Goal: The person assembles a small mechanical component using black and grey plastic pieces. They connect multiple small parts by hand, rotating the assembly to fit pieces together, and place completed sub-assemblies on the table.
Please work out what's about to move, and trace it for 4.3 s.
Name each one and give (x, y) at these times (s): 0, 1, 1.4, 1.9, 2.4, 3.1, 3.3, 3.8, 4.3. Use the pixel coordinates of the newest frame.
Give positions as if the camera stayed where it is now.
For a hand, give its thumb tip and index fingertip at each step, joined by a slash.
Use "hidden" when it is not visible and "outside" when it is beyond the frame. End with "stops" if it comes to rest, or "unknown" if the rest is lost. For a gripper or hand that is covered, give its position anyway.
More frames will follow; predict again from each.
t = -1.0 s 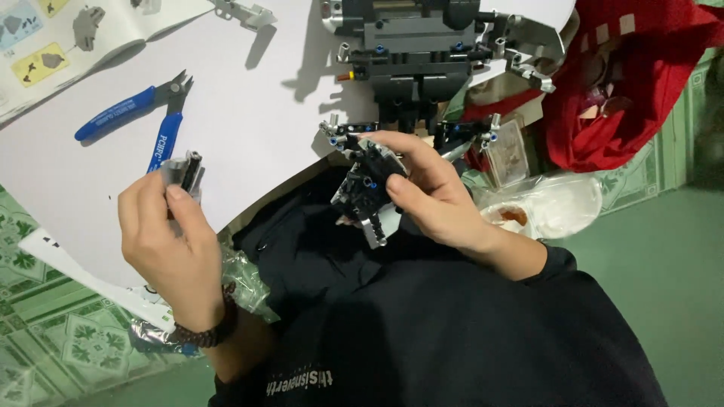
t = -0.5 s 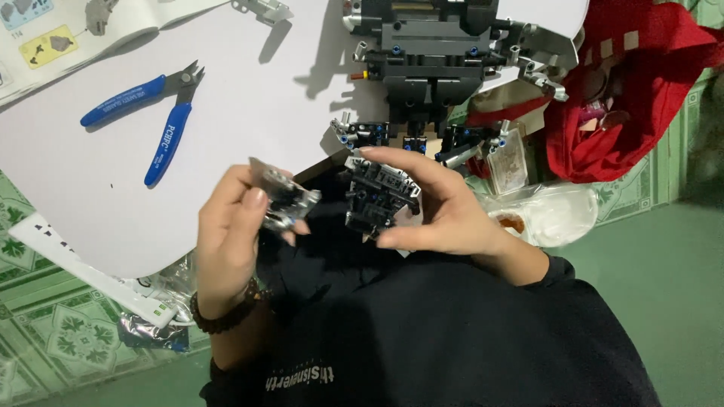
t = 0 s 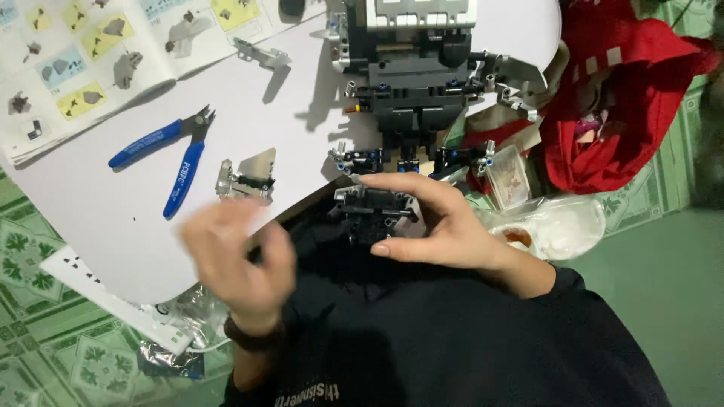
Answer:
black brick sub-assembly with grey side panel: (376, 215) (372, 222) (371, 220) (375, 223) (379, 227) (380, 230) (380, 229) (382, 227) (395, 219)
left hand: (263, 218)/(262, 208) (357, 249)/(361, 228) (358, 238)/(352, 229) (353, 239)/(353, 235) (355, 247)/(345, 233) (356, 246)/(348, 237) (356, 250)/(351, 234) (352, 244)/(348, 227) (227, 212)/(251, 208)
right hand: (377, 249)/(368, 180) (381, 252)/(355, 188) (370, 249)/(355, 186) (372, 251)/(362, 188) (376, 259)/(364, 187) (375, 267)/(360, 189) (385, 270)/(366, 186) (399, 225)/(367, 188) (424, 196)/(377, 175)

